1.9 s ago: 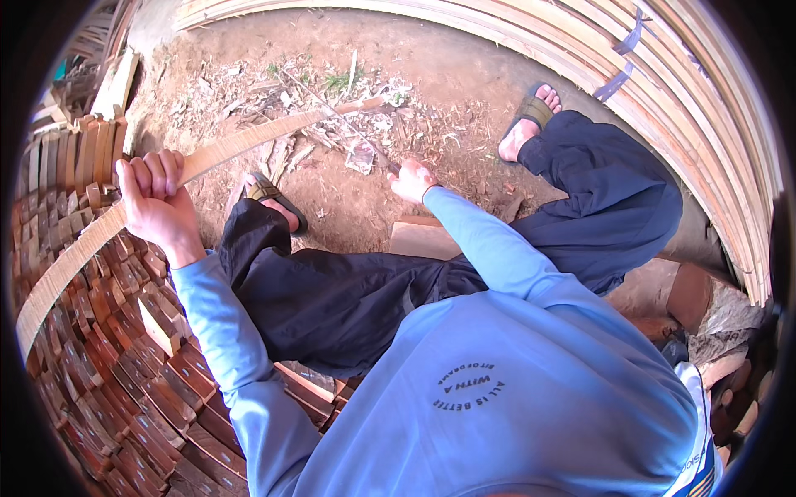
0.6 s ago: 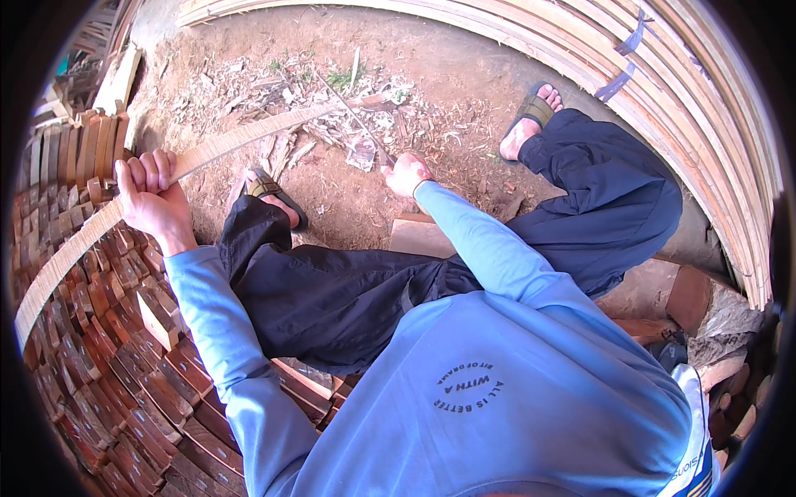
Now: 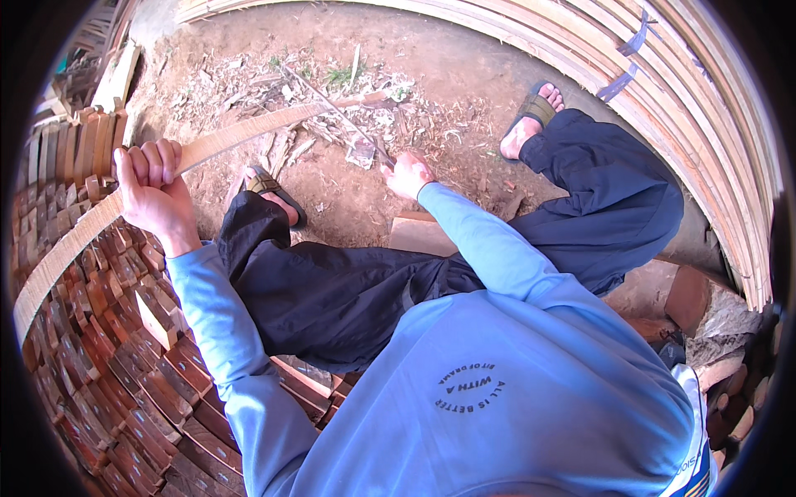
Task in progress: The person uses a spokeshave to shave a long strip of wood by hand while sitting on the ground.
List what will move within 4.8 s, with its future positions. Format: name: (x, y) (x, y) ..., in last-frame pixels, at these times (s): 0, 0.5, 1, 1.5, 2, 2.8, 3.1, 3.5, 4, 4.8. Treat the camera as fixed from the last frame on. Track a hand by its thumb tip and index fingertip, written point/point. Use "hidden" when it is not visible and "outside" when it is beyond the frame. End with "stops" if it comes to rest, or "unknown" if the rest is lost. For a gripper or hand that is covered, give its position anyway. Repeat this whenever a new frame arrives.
long knife with wooden handle: (347, 119) (372, 127) (328, 123) (305, 132) (313, 132) (352, 119) (298, 124) (332, 122) (339, 114) (346, 97)
right hand: (385, 169)/(398, 173) (388, 167)/(397, 176) (368, 175)/(376, 175) (352, 184)/(361, 185) (362, 182)/(374, 183) (375, 169)/(391, 173) (350, 172)/(368, 175) (367, 173)/(383, 171) (387, 157)/(398, 160) (379, 147)/(400, 152)

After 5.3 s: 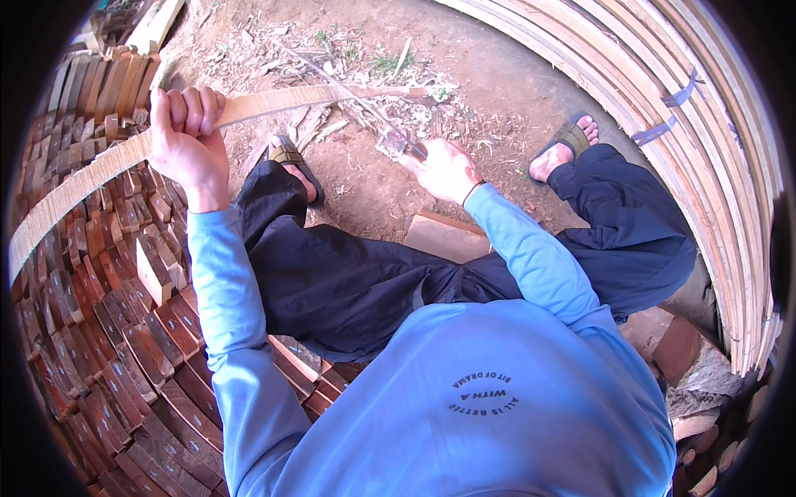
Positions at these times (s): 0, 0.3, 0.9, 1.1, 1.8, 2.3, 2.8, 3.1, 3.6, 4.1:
long knife with wooden handle: (363, 103) (383, 103) (385, 103) (359, 97) (374, 105) (367, 100) (378, 105) (372, 107) (414, 108) (415, 110)
right hand: (405, 161)/(422, 165) (415, 159)/(427, 164) (413, 162)/(430, 169) (400, 161)/(415, 168) (419, 159)/(424, 161) (420, 160)/(422, 159) (421, 158)/(433, 165) (410, 162)/(419, 160) (442, 159)/(450, 163) (438, 160)/(449, 166)

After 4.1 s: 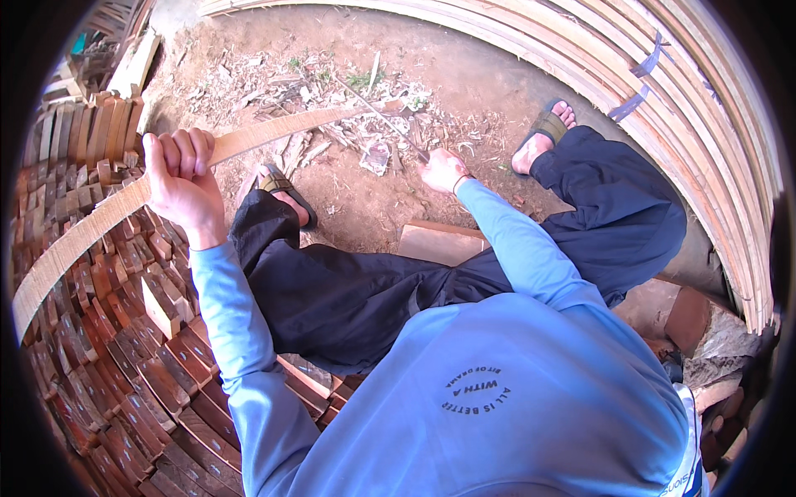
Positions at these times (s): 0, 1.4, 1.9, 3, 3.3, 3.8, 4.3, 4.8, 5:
long knife with wooden handle: (389, 124) (410, 120) (412, 119) (389, 127) (398, 129) (397, 124) (383, 125) (405, 126) (405, 122)
right hand: (419, 169)/(430, 173) (453, 155)/(457, 149) (458, 142)/(459, 143) (404, 167)/(422, 180) (411, 174)/(424, 183) (416, 166)/(428, 169) (410, 171)/(420, 171) (409, 162)/(422, 173) (415, 160)/(430, 172)

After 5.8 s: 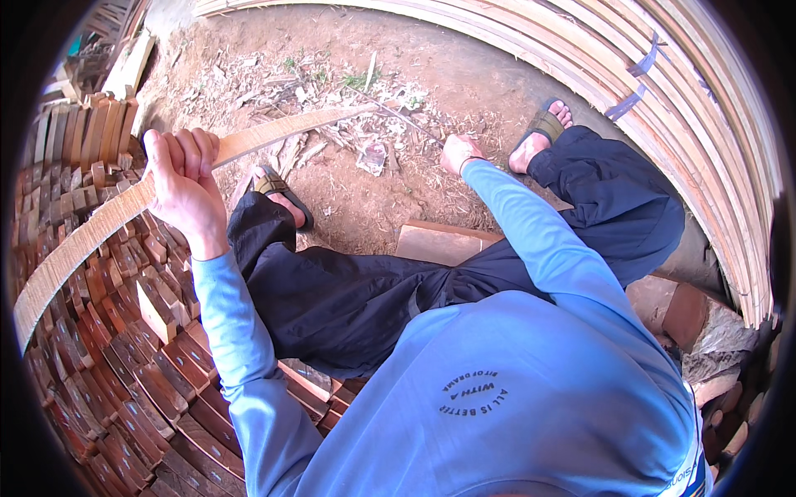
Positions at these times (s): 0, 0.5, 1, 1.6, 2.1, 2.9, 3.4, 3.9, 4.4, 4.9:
long pale wooden strip: (230, 147) (228, 144) (225, 144) (231, 148) (231, 150) (225, 146) (221, 144) (214, 149) (220, 144) (221, 141)
long knife with wooden handle: (404, 119) (405, 118) (401, 120) (404, 117) (408, 117) (384, 128) (393, 130) (333, 128) (361, 117) (385, 129)
right hand: (446, 156)/(453, 151) (424, 158)/(440, 167) (420, 159)/(432, 174) (454, 149)/(455, 148) (459, 136)/(459, 138) (400, 166)/(413, 170) (409, 164)/(426, 168) (369, 176)/(385, 176) (394, 169)/(407, 175) (400, 169)/(412, 181)

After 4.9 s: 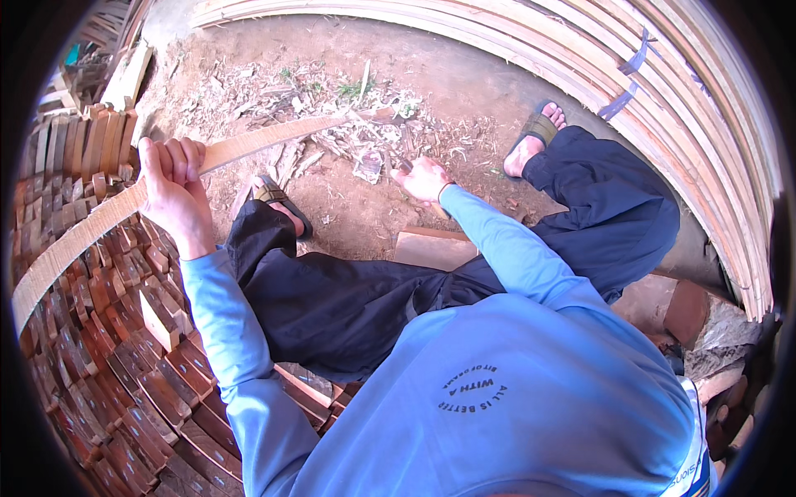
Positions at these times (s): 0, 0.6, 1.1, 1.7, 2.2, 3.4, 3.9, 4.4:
long knife with wooden handle: (379, 137) (381, 133) (384, 135) (395, 138) (374, 136) (391, 135) stops
right hand: (395, 176)/(408, 188) (406, 179)/(417, 182) (403, 176)/(412, 179) (408, 173)/(416, 179) (393, 169)/(404, 173) (405, 176)/(418, 190) (408, 167)/(422, 182) (429, 174)/(436, 171)

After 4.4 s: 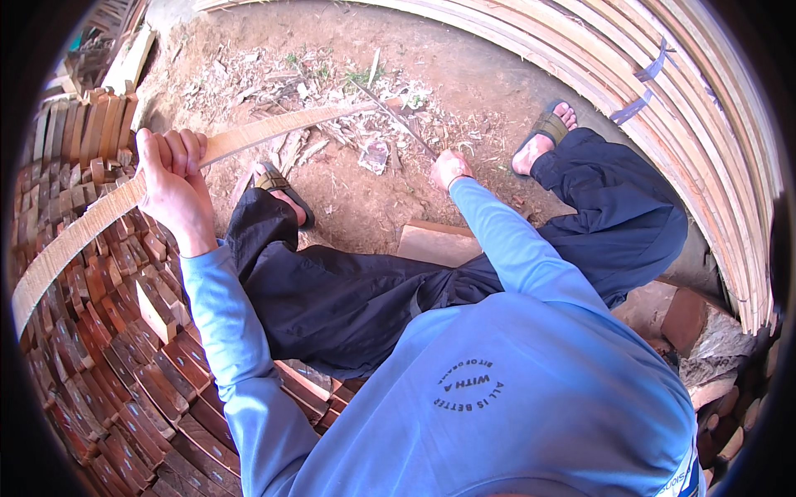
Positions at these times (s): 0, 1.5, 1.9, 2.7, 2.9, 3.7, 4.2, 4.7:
long pale wooden strip: (218, 145) (231, 141) (243, 142) (157, 185) (182, 150) (145, 180) (174, 155) (187, 184)
long knife with wooden handle: (400, 121) (405, 101) (458, 61) (429, 122) (435, 112) (435, 92) (421, 100) (387, 124)
left hand: (145, 130)/(162, 171) (121, 143)/(167, 176) (129, 139)/(174, 181) (68, 215)/(102, 242) (88, 181)/(124, 204) (57, 260)/(83, 241) (53, 243)/(103, 185) (91, 207)/(121, 242)
right hand: (436, 167)/(442, 164) (420, 144)/(432, 149) (457, 110)/(467, 117) (438, 141)/(449, 166) (448, 131)/(456, 158) (454, 125)/(462, 154) (439, 133)/(455, 160) (422, 167)/(438, 171)

